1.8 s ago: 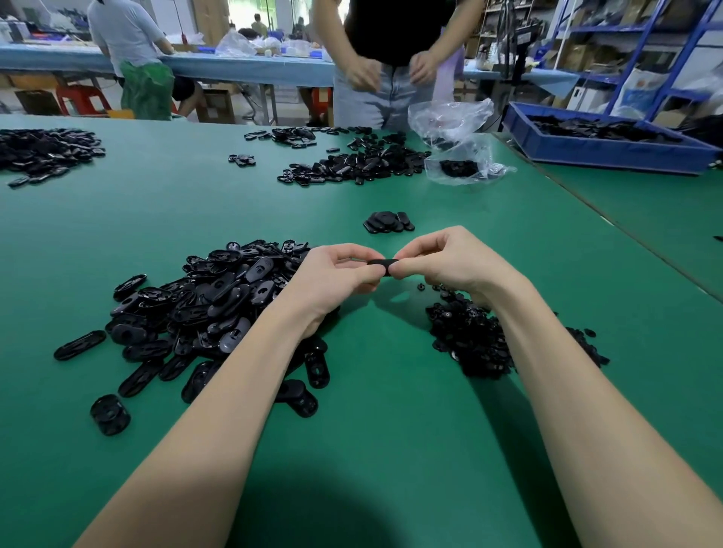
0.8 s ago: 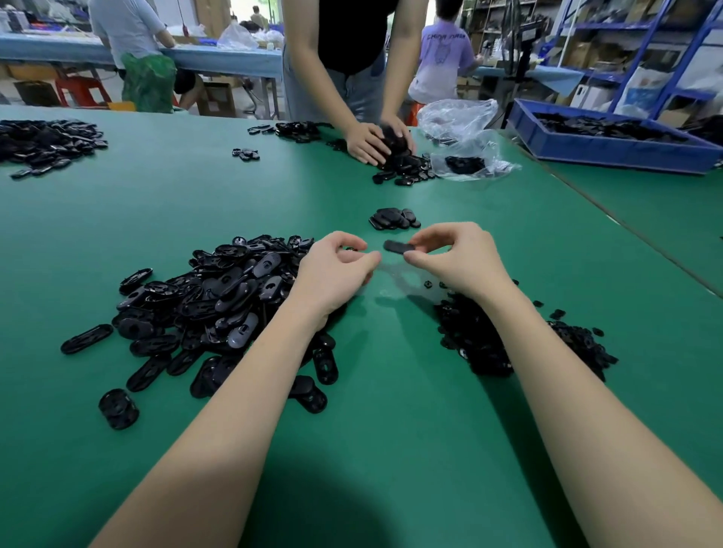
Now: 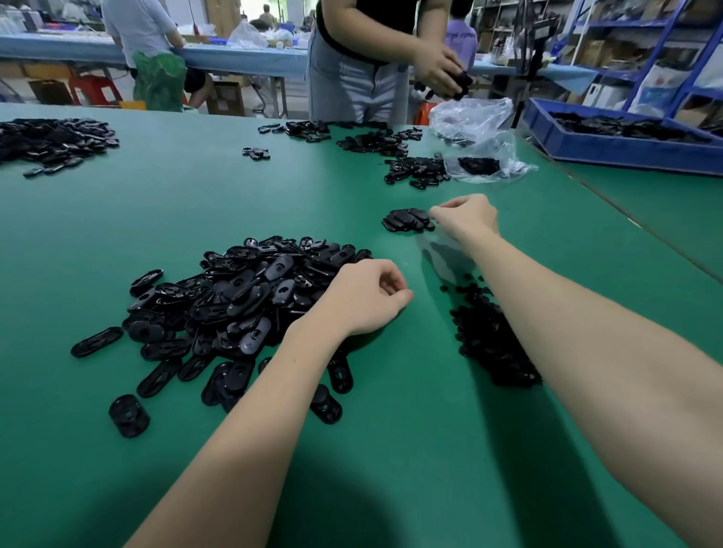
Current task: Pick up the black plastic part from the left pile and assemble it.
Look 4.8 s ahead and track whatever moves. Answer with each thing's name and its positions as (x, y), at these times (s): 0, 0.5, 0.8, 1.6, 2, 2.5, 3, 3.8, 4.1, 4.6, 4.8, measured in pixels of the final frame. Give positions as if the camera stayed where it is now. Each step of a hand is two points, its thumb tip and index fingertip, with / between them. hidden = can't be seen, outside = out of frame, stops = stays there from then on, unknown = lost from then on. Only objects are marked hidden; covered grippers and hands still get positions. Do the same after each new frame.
black oval plastic part: hidden (370, 265) (370, 275) (402, 267) (403, 263) (404, 266) (407, 270) (401, 261) (399, 258) stops
small black plastic insert: hidden hidden hidden hidden (425, 266) (419, 267) (409, 268) hidden hidden hidden hidden
left hand: (410, 290)/(406, 292) (359, 265)/(365, 248) (370, 278)/(378, 267) (398, 256)/(401, 263) (390, 249)/(395, 251) (386, 263)/(399, 256) (397, 270)/(406, 264) (397, 268)/(400, 259) (399, 266)/(400, 256) (389, 264)/(386, 254) (393, 264)/(391, 253)
right hand: (433, 208)/(433, 208) (437, 264)/(436, 277) (433, 267)/(431, 280) (443, 284)/(444, 283) (426, 268)/(426, 265) (419, 268)/(420, 266) (409, 273)/(416, 270) (408, 265)/(414, 267) (405, 261)/(417, 268) (397, 264)/(404, 257) (401, 268)/(403, 259)

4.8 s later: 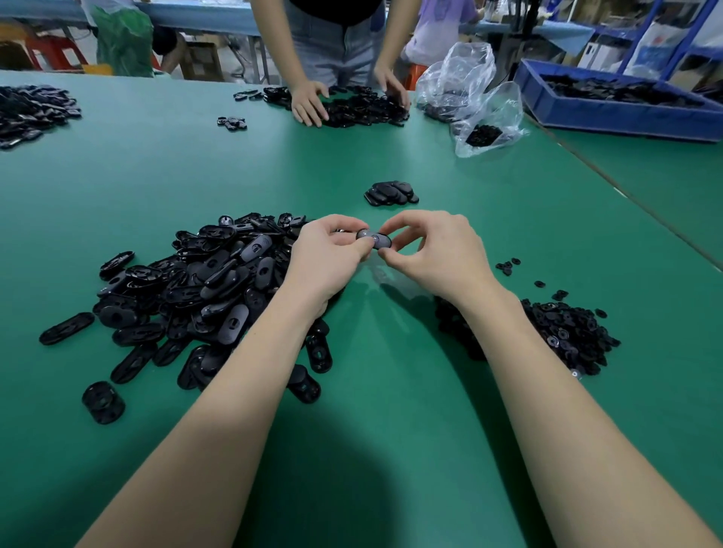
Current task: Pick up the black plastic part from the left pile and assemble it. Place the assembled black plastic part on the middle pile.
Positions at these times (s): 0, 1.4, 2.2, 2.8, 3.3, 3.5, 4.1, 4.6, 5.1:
black oval plastic part: (374, 240) (400, 189) (400, 189) hidden hidden hidden hidden hidden hidden
small black plastic insert: hidden hidden hidden hidden (416, 228) (402, 230) (407, 226) (404, 216) (395, 224)
left hand: (373, 242)/(371, 231) (358, 244)/(353, 229) (363, 247)/(379, 244) (314, 246)/(325, 212) (383, 253)/(387, 228) (391, 250)/(391, 226) (383, 233)/(387, 219) (377, 230)/(373, 221) (383, 236)/(381, 217)
right hand: (380, 246)/(383, 237) (401, 234)/(401, 241) (451, 250)/(452, 255) (442, 261)/(444, 261) (416, 233)/(421, 230) (402, 234)/(407, 235) (409, 226)/(409, 226) (403, 221)/(397, 212) (396, 227)/(400, 226)

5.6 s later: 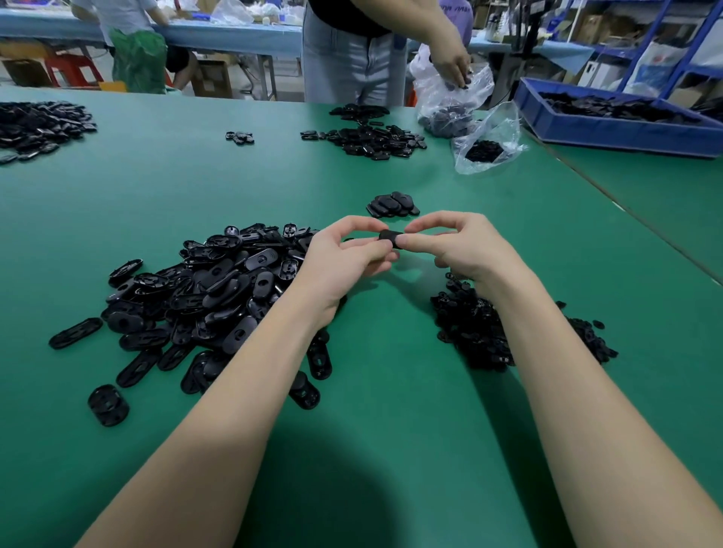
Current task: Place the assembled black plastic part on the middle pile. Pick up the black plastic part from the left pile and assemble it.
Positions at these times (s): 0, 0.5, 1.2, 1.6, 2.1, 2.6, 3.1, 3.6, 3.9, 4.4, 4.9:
black oval plastic part: (392, 238) (385, 241) (385, 251) (383, 239) (398, 192) (397, 199) (397, 199) hidden hidden hidden hidden
black oval plastic part: hidden hidden hidden hidden hidden (332, 301) (332, 301) (359, 283) (380, 267) (376, 263) (383, 271)
small black plastic insert: hidden hidden hidden hidden hidden hidden hidden hidden hidden (429, 287) (400, 259)
left hand: (389, 247)/(385, 232) (385, 254)/(382, 241) (383, 263)/(379, 252) (370, 240)/(360, 234) (378, 252)/(376, 255) (349, 219)/(366, 243) (351, 281)/(355, 274) (366, 288)/(375, 279) (384, 267)/(385, 256) (366, 279)/(380, 258) (374, 275)/(383, 265)
right hand: (393, 237)/(405, 234) (391, 245)/(404, 247) (390, 253)/(404, 253) (390, 245)/(394, 235) (399, 188)/(404, 187) (409, 202)/(409, 208) (406, 261)/(407, 267) (417, 271)/(422, 277) (432, 291)/(438, 286) (429, 283)/(431, 287) (408, 261)/(406, 261)

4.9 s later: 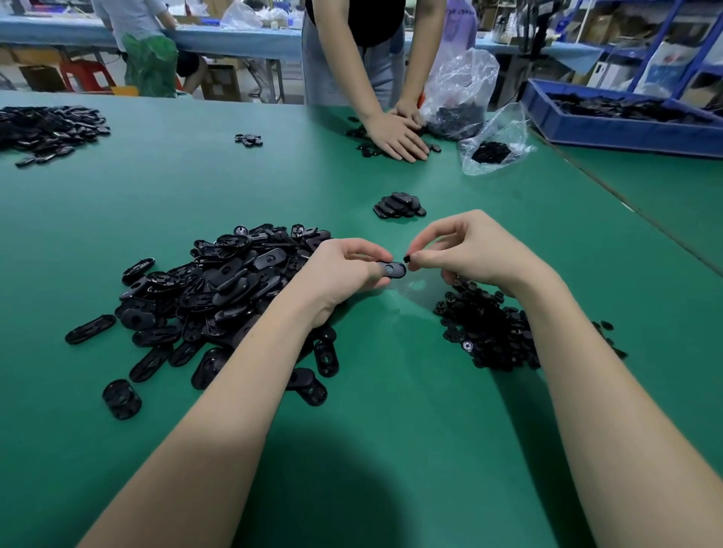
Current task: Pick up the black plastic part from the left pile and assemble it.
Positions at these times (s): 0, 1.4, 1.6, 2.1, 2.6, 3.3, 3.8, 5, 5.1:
black oval plastic part: (390, 270) (396, 244) (396, 240) (394, 240) (393, 248) (393, 247) (391, 240) (390, 250) (388, 249)
left hand: (380, 275)/(390, 265) (386, 249)/(386, 239) (387, 250)/(387, 237) (381, 242)/(390, 227) (384, 251)/(400, 249) (391, 250)/(396, 251) (390, 247)/(392, 243) (390, 252)/(395, 253) (387, 250)/(392, 250)
right hand: (414, 260)/(413, 260) (407, 238)/(417, 228) (405, 235)/(417, 226) (399, 241)/(413, 243) (401, 247)/(402, 242) (396, 242)/(402, 239) (402, 235)/(406, 241) (394, 252)/(401, 250) (393, 249)/(400, 248)

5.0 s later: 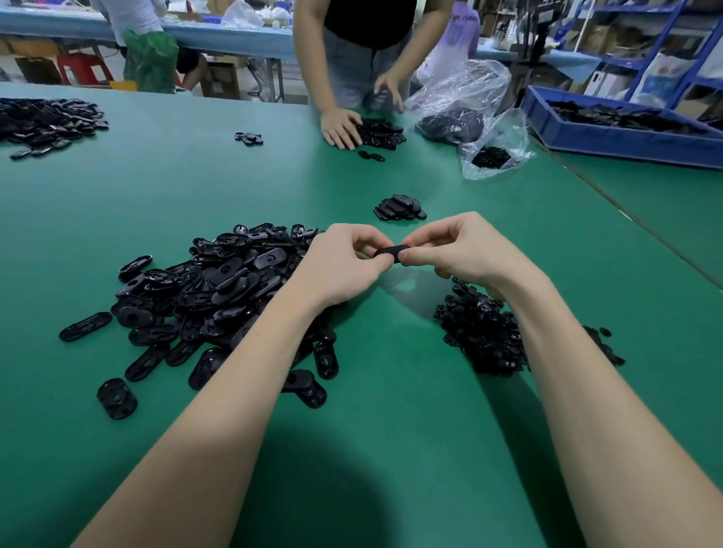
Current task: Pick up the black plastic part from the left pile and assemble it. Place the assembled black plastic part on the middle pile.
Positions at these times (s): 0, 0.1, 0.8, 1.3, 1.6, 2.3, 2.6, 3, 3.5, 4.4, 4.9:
black oval plastic part: (392, 253) (389, 252) (379, 245) (391, 235) (407, 204) (404, 201) (404, 201) hidden hidden hidden hidden
black oval plastic part: hidden hidden hidden hidden hidden hidden (351, 267) (353, 266) (388, 256) (401, 261) (400, 259)
left hand: (392, 255)/(397, 255) (389, 253)/(394, 253) (381, 246)/(379, 248) (387, 241)/(375, 229) (397, 262)/(388, 260) (384, 243)/(389, 254) (349, 221)/(366, 236) (356, 268)/(361, 252) (383, 251)/(393, 251) (386, 267)/(399, 250) (387, 266)/(399, 248)
right hand: (395, 255)/(402, 253) (395, 252)/(401, 251) (387, 245)/(392, 243) (398, 243)/(400, 233) (407, 208)/(414, 205) (419, 209)/(415, 212) (399, 258)/(394, 264) (403, 261)/(399, 267) (445, 283)/(444, 287) (418, 266)/(420, 264) (417, 266)/(418, 261)

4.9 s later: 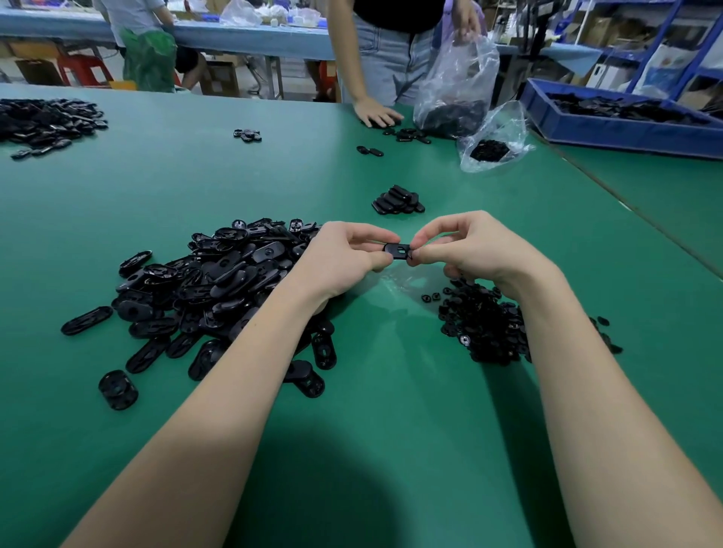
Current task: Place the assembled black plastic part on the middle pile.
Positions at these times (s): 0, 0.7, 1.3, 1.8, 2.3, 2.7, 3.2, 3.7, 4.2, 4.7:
black oval plastic part: (396, 251) (395, 251) (396, 250) (395, 246) (389, 250) (390, 248) (390, 246) (388, 247) (387, 241) (395, 217)
left hand: (385, 258)/(396, 240) (385, 260)/(396, 241) (391, 260)/(399, 239) (386, 261)/(399, 240) (391, 258)/(394, 249) (389, 257)/(392, 245) (392, 250)/(392, 238) (390, 254)/(390, 243) (390, 242)/(389, 234) (376, 236)/(370, 230)
right hand: (413, 257)/(415, 253) (410, 251)/(410, 249) (407, 252)/(407, 248) (399, 243)/(408, 244) (396, 255)/(404, 257) (398, 254)/(405, 256) (396, 249)/(409, 250) (397, 253)/(405, 254) (394, 245)/(406, 248) (399, 219)/(407, 213)

